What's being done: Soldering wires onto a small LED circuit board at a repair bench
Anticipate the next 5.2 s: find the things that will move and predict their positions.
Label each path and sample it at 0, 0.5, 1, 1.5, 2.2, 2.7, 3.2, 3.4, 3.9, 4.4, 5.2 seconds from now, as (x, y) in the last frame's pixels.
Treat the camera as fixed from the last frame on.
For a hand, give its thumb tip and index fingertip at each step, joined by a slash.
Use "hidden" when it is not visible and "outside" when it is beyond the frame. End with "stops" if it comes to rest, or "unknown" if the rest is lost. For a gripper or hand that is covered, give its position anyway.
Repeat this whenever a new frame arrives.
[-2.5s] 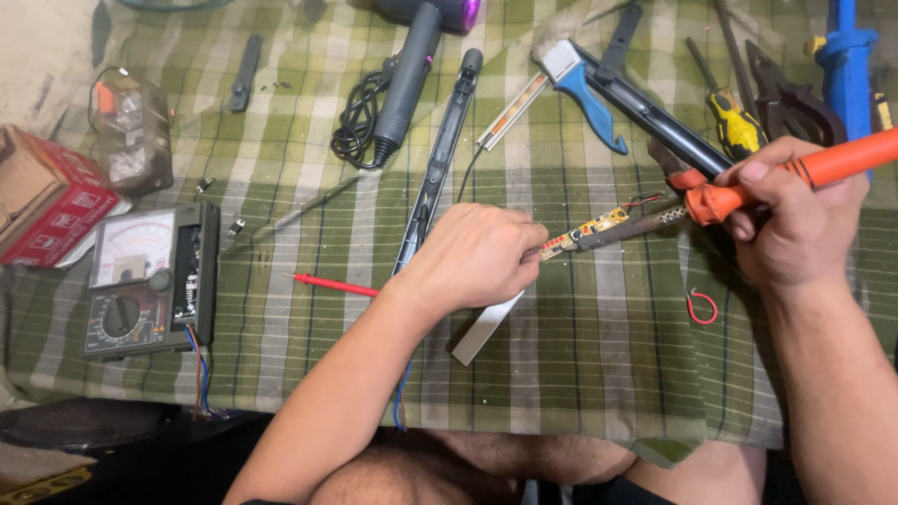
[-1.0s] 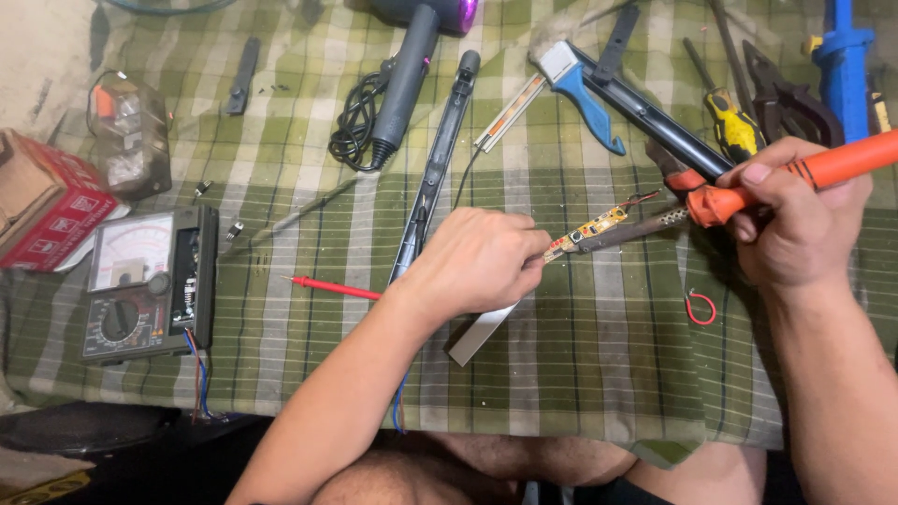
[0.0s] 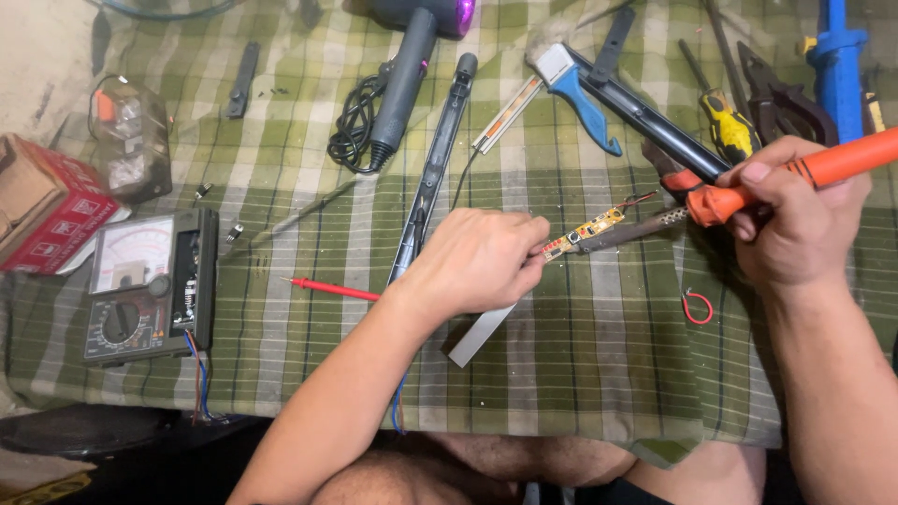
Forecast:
orange soldering iron: (727, 203) (721, 205) (720, 206) (724, 203) (721, 204) (723, 203) (719, 204) (723, 207) outside outside (765, 171)
orange solder spool: hidden hidden hidden hidden hidden hidden hidden hidden (508, 208) (489, 205) (489, 205)
narrow circuit board with attached grey bar: (581, 233) (581, 233) (580, 233) (580, 233) (581, 233) (580, 233) (581, 234) (582, 234) (591, 248) (585, 219) (512, 100)
left hand: (536, 255)/(519, 254) (537, 256)/(522, 257) (536, 254)/(519, 255) (539, 253)/(520, 256) (539, 253)/(521, 254) (541, 252)/(519, 249) (545, 254)/(524, 254) (544, 255)/(521, 254) (529, 207)/(531, 175) (562, 239)/(539, 232) (516, 103)/(512, 109)
right hand: (752, 171)/(747, 182) (744, 171)/(739, 180) (744, 174)/(737, 185) (749, 174)/(745, 180) (744, 173)/(740, 183) (748, 171)/(742, 182) (741, 172)/(739, 184) (746, 173)/(733, 183) outside outside (837, 203)/(801, 160)

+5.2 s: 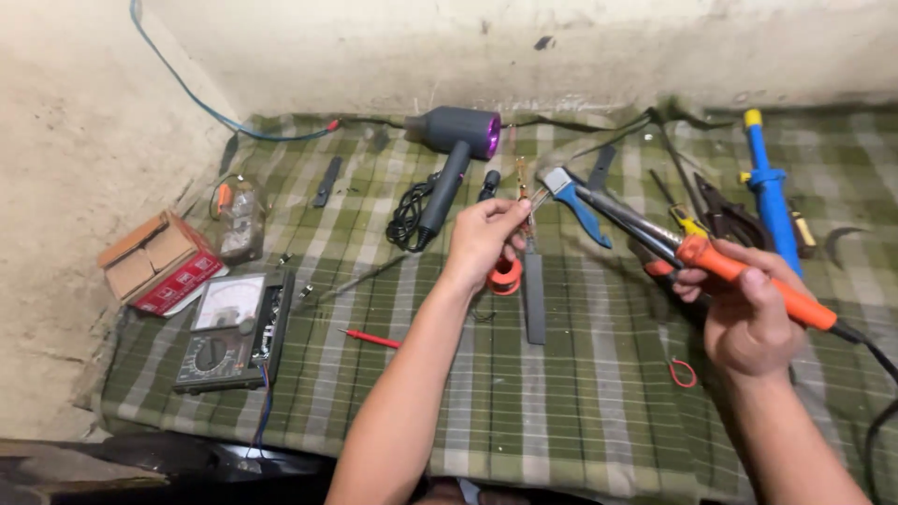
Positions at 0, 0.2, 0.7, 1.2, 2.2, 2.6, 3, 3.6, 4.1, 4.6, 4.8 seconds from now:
orange soldering iron: (702, 255) (678, 264) (665, 267) (658, 267) (727, 249) (781, 248) (664, 274) (656, 273) stops
right hand: (749, 276)/(726, 249) (723, 284)/(703, 258) (698, 283)/(677, 259) (692, 282)/(671, 259) (771, 270)/(758, 245) (822, 277)/(808, 239) (690, 294)/(677, 265) (684, 294)/(670, 265) (679, 290)/(667, 264) stops

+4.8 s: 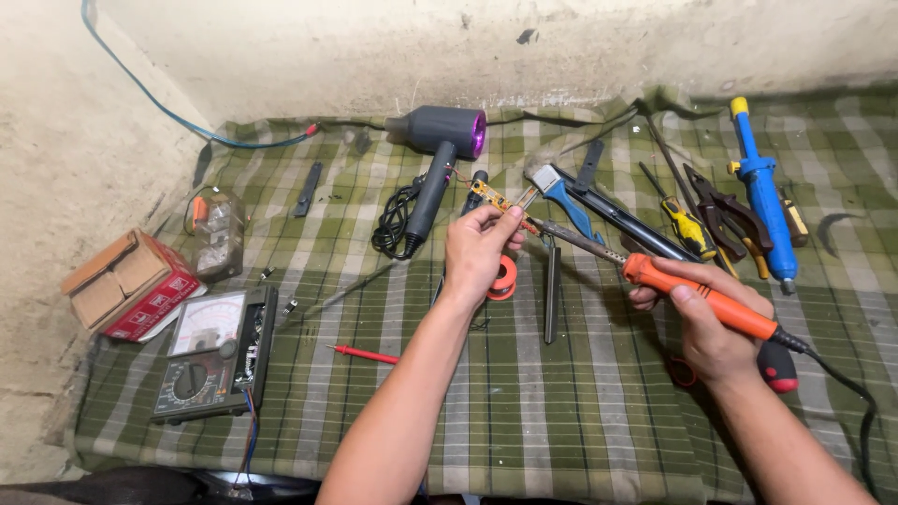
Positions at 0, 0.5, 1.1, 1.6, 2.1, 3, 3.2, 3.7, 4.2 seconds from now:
right hand: (673, 285)/(659, 262) (686, 292)/(671, 262) (680, 290)/(663, 263) (686, 283)/(668, 263) (696, 287)/(679, 262) (676, 295)/(664, 268) (685, 292)/(672, 260) (681, 296)/(668, 268) (679, 295)/(667, 269)

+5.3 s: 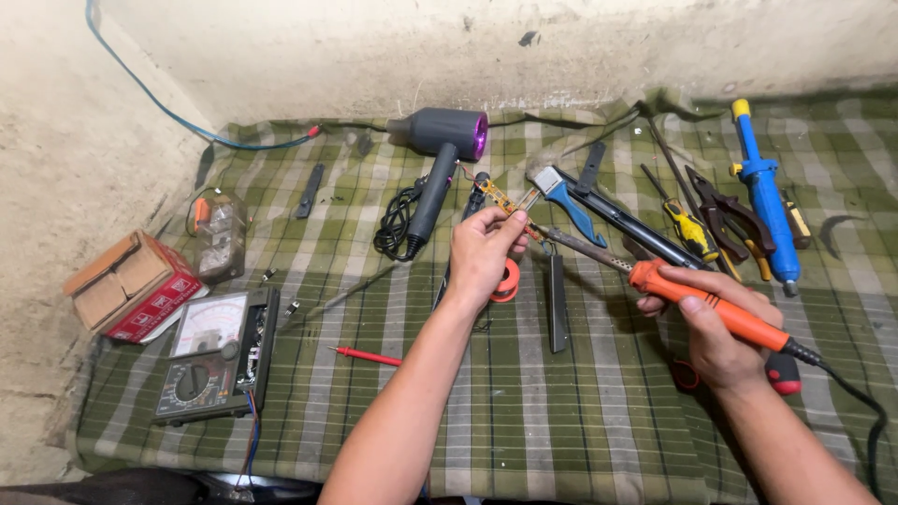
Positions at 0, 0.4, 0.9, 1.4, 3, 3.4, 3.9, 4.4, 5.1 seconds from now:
orange soldering iron: (654, 278) (665, 276) (653, 280) (667, 276) (784, 241) (854, 224) (797, 229) (733, 235) (825, 170)
narrow circuit board with attached grey bar: (511, 209) (510, 208) (510, 209) (512, 208) hidden hidden hidden hidden (503, 228)
left hand: (524, 214)/(522, 226) (524, 214)/(522, 225) (525, 214)/(521, 225) (526, 215)/(520, 225) (455, 209)/(467, 200) unknown
right hand: (681, 297)/(670, 270) (693, 296)/(678, 267) (682, 299)/(668, 272) (694, 294)/(680, 266) (739, 263)/(785, 238) (781, 252)/(862, 227) (782, 265)/(805, 229) (720, 273)/(706, 243) (853, 167)/(849, 176)

